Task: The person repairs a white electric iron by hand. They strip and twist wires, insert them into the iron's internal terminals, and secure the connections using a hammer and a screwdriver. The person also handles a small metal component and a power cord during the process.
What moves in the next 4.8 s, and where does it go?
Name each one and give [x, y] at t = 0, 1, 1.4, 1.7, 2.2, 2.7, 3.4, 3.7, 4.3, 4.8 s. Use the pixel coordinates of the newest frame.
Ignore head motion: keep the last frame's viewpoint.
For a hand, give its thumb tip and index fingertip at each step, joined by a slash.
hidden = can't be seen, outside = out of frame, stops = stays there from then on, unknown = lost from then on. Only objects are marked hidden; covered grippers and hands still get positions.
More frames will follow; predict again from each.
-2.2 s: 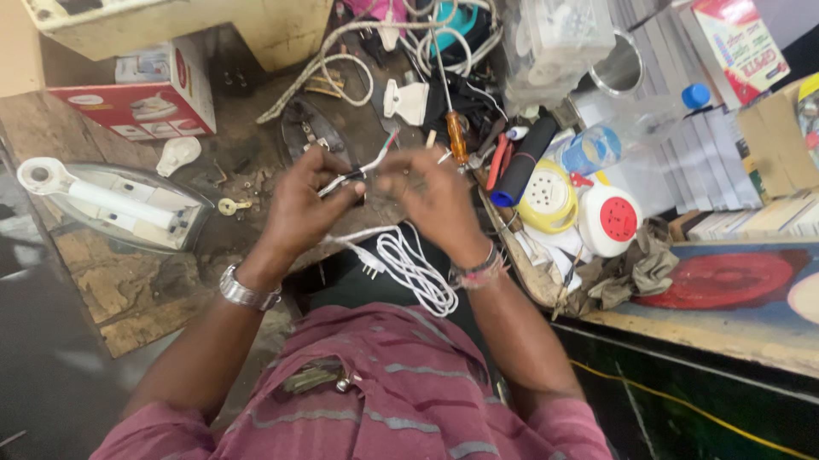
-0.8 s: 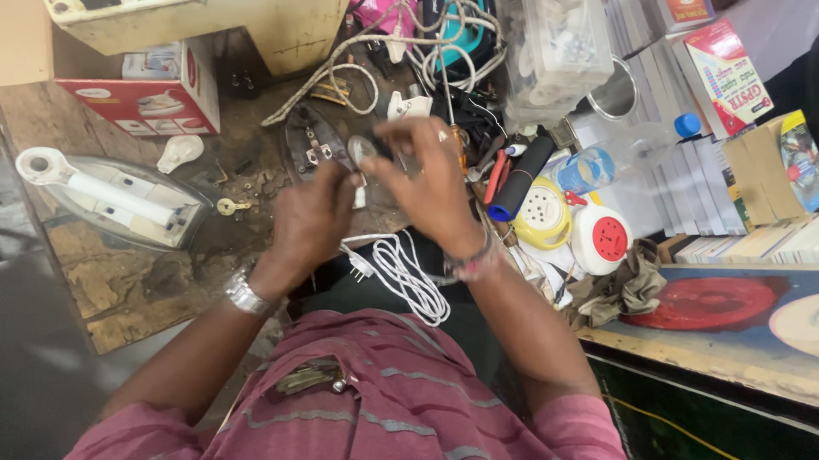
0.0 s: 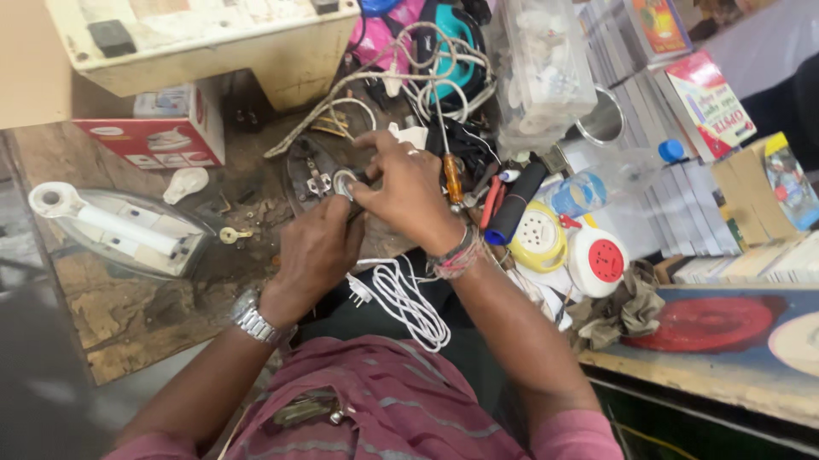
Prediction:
black electrical tape roll: [344, 184] [336, 179] [340, 225] [351, 216] [346, 193] [345, 211] hidden hidden [348, 201] [344, 175]
left hand: [363, 217]/[348, 210] [353, 217]/[343, 203] [327, 214]/[325, 203] [345, 207]/[341, 193] [362, 219]/[353, 217] [339, 201]/[330, 197] [305, 188]/[305, 193] [344, 219]/[337, 209] [336, 190]/[338, 192] [353, 212]/[343, 208]
right hand: [351, 186]/[360, 144] [337, 181]/[345, 139] [478, 292]/[476, 213] outside/[747, 446] [344, 191]/[348, 147] [382, 222]/[363, 199] [331, 203]/[343, 163] [356, 183]/[368, 159] [351, 229]/[363, 183] [345, 176]/[353, 137]

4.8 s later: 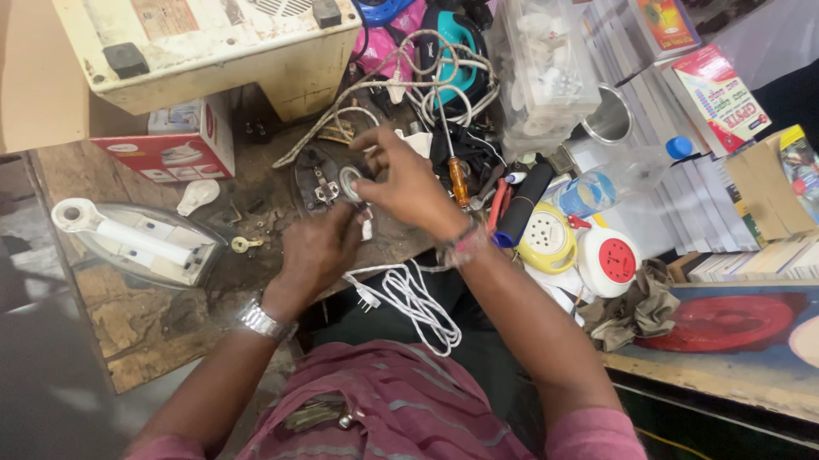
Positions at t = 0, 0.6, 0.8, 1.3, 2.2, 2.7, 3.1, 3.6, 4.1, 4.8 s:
white power cord with plug: [412, 302] [402, 296] [403, 297] [410, 298] [399, 298] [396, 295] [386, 296] [409, 294] stops
black electrical tape roll: [351, 183] [375, 185] [378, 222] [370, 214] [379, 224] [384, 232] [399, 238] [417, 243] [432, 249] [491, 169]
left hand: [361, 219]/[351, 214] [363, 214]/[369, 231] [361, 213]/[368, 222] [352, 207]/[353, 199] [349, 219]/[350, 212] [360, 230]/[358, 221] [353, 230]/[349, 220] [308, 184]/[302, 185] [317, 207]/[308, 206] [350, 219]/[332, 238]
right hand: [352, 183]/[359, 145] [384, 214]/[398, 176] [411, 228]/[399, 167] [397, 229]/[398, 183] [359, 243]/[389, 176] [368, 230]/[369, 218] [357, 236]/[354, 228] [347, 349]/[339, 344] [414, 246]/[438, 204] [417, 201]/[413, 198]

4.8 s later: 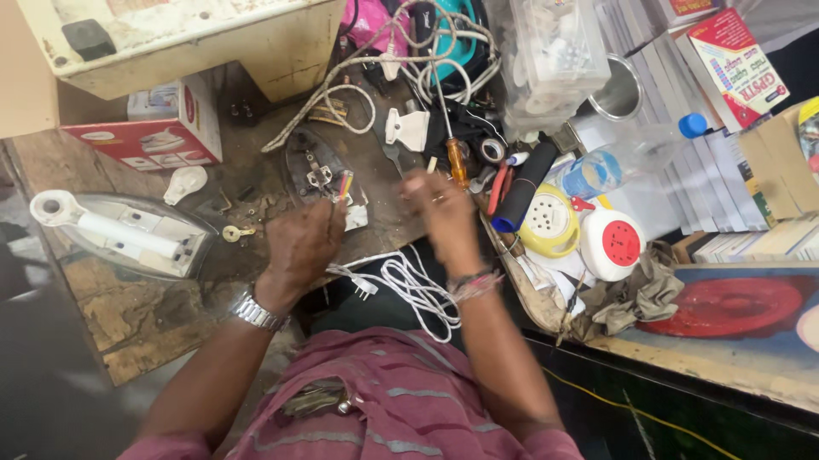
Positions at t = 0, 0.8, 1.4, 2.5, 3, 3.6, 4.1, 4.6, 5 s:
white power cord with plug: [409, 284] [400, 286] [398, 282] [418, 278] [398, 287] [400, 291] [398, 290] [395, 293] [390, 297]
cream cord sleeve: [431, 165] [431, 165] [431, 165] [378, 187] [352, 200] [363, 215] [364, 219] [347, 199] [353, 203]
left hand: [344, 205]/[327, 225] [383, 229]/[372, 229] [384, 271]/[377, 248] [378, 197]/[380, 186] [347, 197]/[360, 194] [368, 190]/[376, 196] [372, 197]/[379, 193] [346, 171]/[349, 170] [353, 177]/[349, 178]
right hand: [415, 184]/[411, 181] [390, 213]/[385, 201] [429, 235]/[421, 233] [431, 205]/[434, 180] [395, 201]/[393, 184] [389, 202]/[387, 187] [388, 200]/[391, 191] [386, 209]/[387, 198] [373, 216]/[375, 203]

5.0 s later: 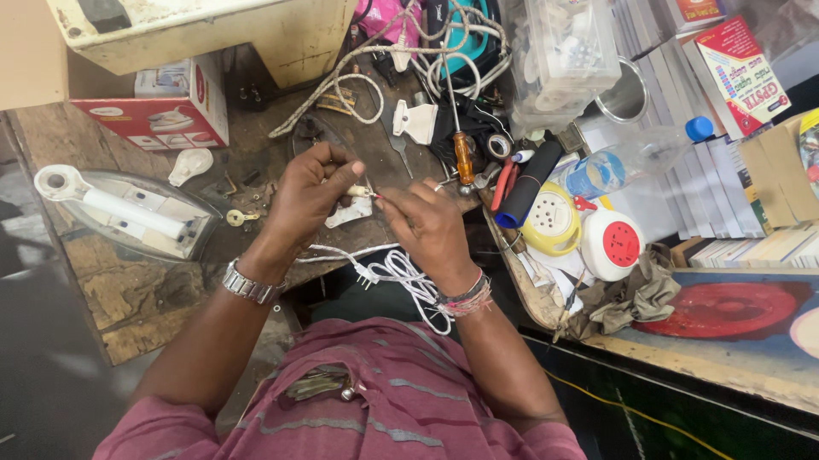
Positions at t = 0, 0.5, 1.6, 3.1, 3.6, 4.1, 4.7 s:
white power cord with plug: [407, 276] [407, 278] [399, 272] [409, 257] stops
cream cord sleeve: [358, 192] [364, 197] [359, 176] [411, 147] stops
left hand: [360, 166]/[356, 167] [367, 173]/[352, 166] [378, 188]/[377, 191] [343, 265]/[339, 246] [336, 220]/[328, 201] [355, 213]/[348, 202] [314, 157]/[300, 144]
right hand: [380, 205]/[382, 192] [380, 212]/[381, 204] [390, 226]/[402, 205] [386, 229]/[384, 214] [369, 249]/[365, 237] [361, 267]/[354, 256] [348, 277]/[341, 265]

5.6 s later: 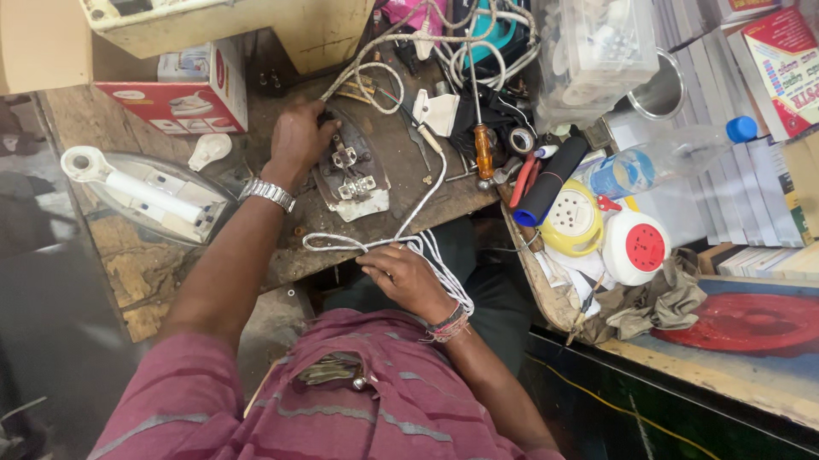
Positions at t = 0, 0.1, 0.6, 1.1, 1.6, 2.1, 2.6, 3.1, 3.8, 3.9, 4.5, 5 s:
white iron body with handle: [147, 195] [147, 195] [147, 195] [147, 195] [147, 195] [147, 195] [145, 201] [327, 164] [352, 151] [357, 151] [433, 141] [368, 148]
old braided grey cord: [388, 40] [388, 40] [388, 40] [388, 40] [388, 40] [388, 40] [388, 40] [388, 40] [388, 40] [388, 40] [388, 40] [366, 42]
left hand: [342, 119]/[327, 108] [343, 119]/[328, 106] [342, 117]/[328, 104] [351, 122]/[331, 91] [345, 128]/[324, 91] [136, 200]/[104, 202] [129, 189]/[130, 198] [340, 169]/[333, 154] [371, 162]/[368, 152] [355, 154]/[352, 143] [314, 123]/[303, 118] [319, 68]/[305, 58]
right hand: [367, 272]/[361, 259] [368, 273]/[361, 260] [366, 275]/[361, 262] [372, 274]/[367, 263] [371, 279]/[365, 269] [358, 282]/[351, 270] [376, 272]/[372, 258] [385, 269]/[378, 255] [363, 198]/[382, 144] [367, 184]/[383, 138] [449, 179]/[464, 141] [383, 192]/[395, 152]

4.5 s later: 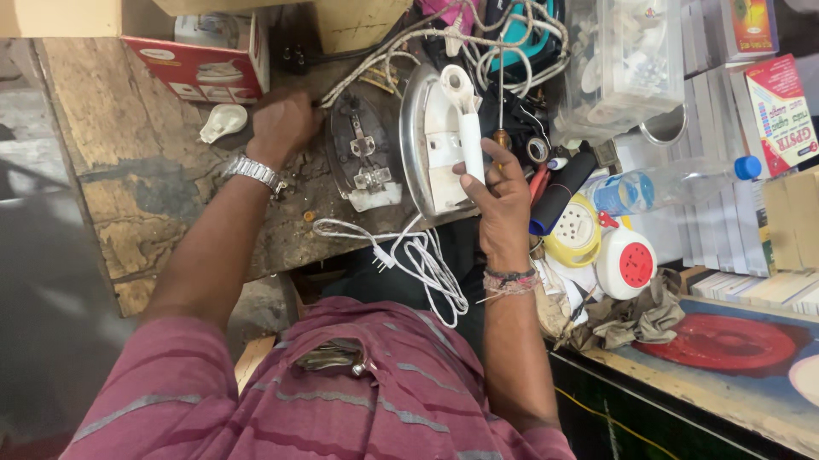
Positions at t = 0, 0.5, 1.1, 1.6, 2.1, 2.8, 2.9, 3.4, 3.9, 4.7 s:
white iron body with handle: [450, 141] [385, 139] [368, 149] [366, 150] [366, 149] stops
old braided grey cord: [409, 37] [406, 33] [407, 58] stops
left hand: [325, 105]/[314, 98] [340, 49]/[323, 36] [356, 75]/[342, 51] [339, 95]/[334, 80] [370, 141]/[365, 138] [372, 139]/[369, 134] [374, 138]/[372, 138] [365, 117]/[334, 73] [374, 125]/[351, 78] [350, 168]/[326, 143]
right hand: [463, 180]/[481, 144] [395, 186]/[411, 146] [368, 184]/[383, 145] [404, 196]/[416, 162] [385, 216]/[397, 175] [385, 202]/[389, 171] [385, 202]/[389, 170] [387, 186]/[395, 158] [369, 188]/[380, 150] [379, 164]/[390, 139]

